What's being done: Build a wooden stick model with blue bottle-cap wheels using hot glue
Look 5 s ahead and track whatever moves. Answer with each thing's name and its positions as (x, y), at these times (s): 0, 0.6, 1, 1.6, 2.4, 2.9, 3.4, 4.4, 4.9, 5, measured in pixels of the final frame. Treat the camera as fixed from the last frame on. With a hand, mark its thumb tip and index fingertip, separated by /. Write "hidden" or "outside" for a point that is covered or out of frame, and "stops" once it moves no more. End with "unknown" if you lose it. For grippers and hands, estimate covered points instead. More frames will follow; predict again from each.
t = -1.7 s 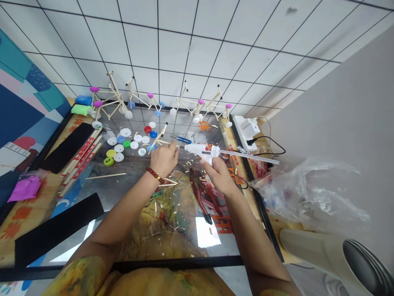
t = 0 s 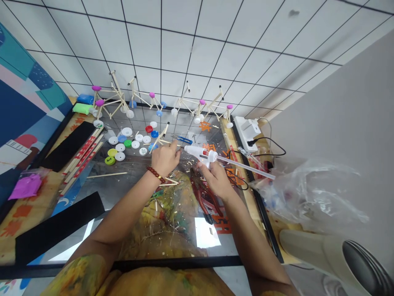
white hot glue gun: (202, 155) (203, 155) (202, 155) (205, 154) (201, 157) (217, 143) (220, 145) stops
left hand: (179, 151)/(176, 143) (178, 152)/(176, 143) (178, 151)/(176, 143) (178, 152)/(176, 143) (178, 152)/(176, 143) (178, 152)/(176, 143) (178, 153)/(176, 142) (177, 152)/(175, 142) (179, 156)/(178, 140) (170, 148)/(170, 138)
right hand: (199, 163)/(195, 158) (200, 164)/(196, 157) (199, 164)/(196, 156) (201, 162)/(198, 157) (198, 165)/(197, 159) (213, 147)/(215, 145) (213, 150)/(216, 149) (191, 158)/(188, 154) (195, 156)/(192, 153) (195, 157)/(191, 155)

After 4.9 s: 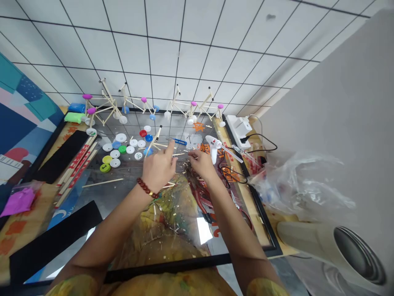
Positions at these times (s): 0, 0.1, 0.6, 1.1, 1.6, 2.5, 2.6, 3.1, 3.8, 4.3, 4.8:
left hand: (174, 158)/(172, 143) (164, 151)/(164, 141) (161, 149)/(154, 128) (164, 149)/(162, 138) (162, 146)/(161, 139) (162, 146)/(161, 139) (162, 146)/(161, 139) (161, 146)/(162, 140) (163, 149)/(159, 136) stops
right hand: (190, 158)/(187, 155) (191, 158)/(186, 157) (172, 165)/(170, 163) (181, 157)/(178, 148) (178, 159)/(177, 155) (179, 162)/(179, 156) (179, 162)/(178, 159) (179, 162)/(179, 151) (185, 168)/(183, 166) (178, 162)/(178, 158) (176, 159)/(176, 154)

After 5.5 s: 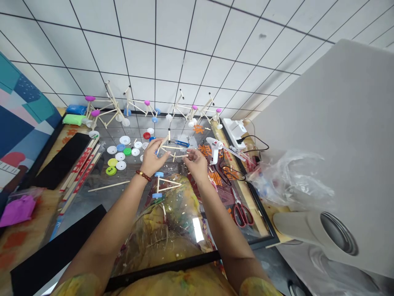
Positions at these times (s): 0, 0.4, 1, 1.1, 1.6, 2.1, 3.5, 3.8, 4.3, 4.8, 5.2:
left hand: (169, 151)/(167, 141) (170, 150)/(168, 142) (174, 148)/(171, 144) (174, 148)/(171, 145) (173, 147)/(171, 145) stops
right hand: (184, 157)/(186, 151) (182, 154)/(182, 153) (180, 154)/(183, 148) (180, 154)/(184, 145) stops

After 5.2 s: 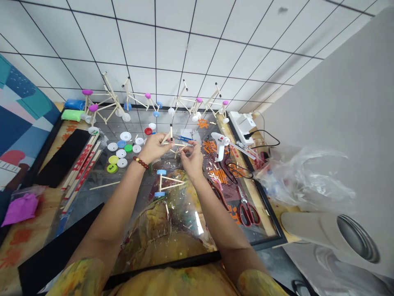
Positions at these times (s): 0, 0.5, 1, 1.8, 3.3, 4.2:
left hand: (174, 145)/(172, 144) (174, 145)/(172, 144) (174, 144)/(172, 144) (175, 145)/(173, 144) (160, 136)/(151, 121) (157, 155)/(149, 139)
right hand: (182, 151)/(187, 142) (182, 151)/(187, 141) (182, 151)/(187, 141) (182, 151)/(187, 140) (203, 169)/(202, 171) (196, 168)/(197, 166)

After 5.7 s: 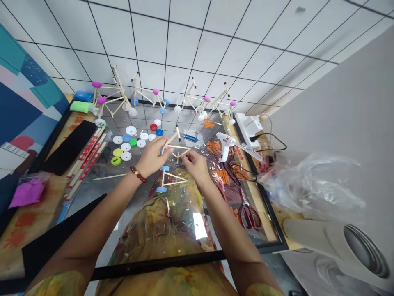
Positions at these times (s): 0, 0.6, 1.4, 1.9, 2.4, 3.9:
stick triangle with two blue cap wheels: (171, 179) (171, 179) (171, 179) (171, 179) (175, 188) (175, 199)
left hand: (170, 149)/(172, 146) (169, 153)/(171, 150) (168, 160)/(164, 142) (176, 174)/(179, 168) (173, 193)/(178, 180) (178, 173)/(180, 161)

